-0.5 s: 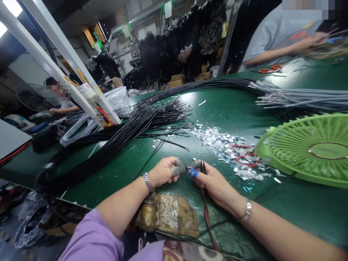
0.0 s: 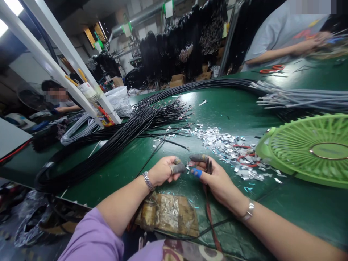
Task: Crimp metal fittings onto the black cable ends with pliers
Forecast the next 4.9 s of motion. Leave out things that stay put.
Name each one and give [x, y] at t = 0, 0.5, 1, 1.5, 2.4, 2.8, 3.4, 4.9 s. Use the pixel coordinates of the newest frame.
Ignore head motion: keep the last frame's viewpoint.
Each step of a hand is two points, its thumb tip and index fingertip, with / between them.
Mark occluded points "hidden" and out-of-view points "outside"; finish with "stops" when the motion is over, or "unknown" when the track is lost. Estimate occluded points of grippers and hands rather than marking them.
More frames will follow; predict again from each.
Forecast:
left hand: [189, 166]/[180, 169] [193, 172]/[183, 172] [189, 165]/[180, 169] [189, 170]/[181, 171] [188, 165]/[179, 169] [183, 171]/[182, 172] [189, 164]/[180, 167] [192, 171]/[181, 173]
right hand: [190, 168]/[192, 158] [188, 173]/[190, 165] [192, 165]/[193, 159] [191, 168]/[192, 162] [191, 165]/[191, 158] [187, 171]/[190, 161] [190, 167]/[192, 157] [190, 162]/[191, 161]

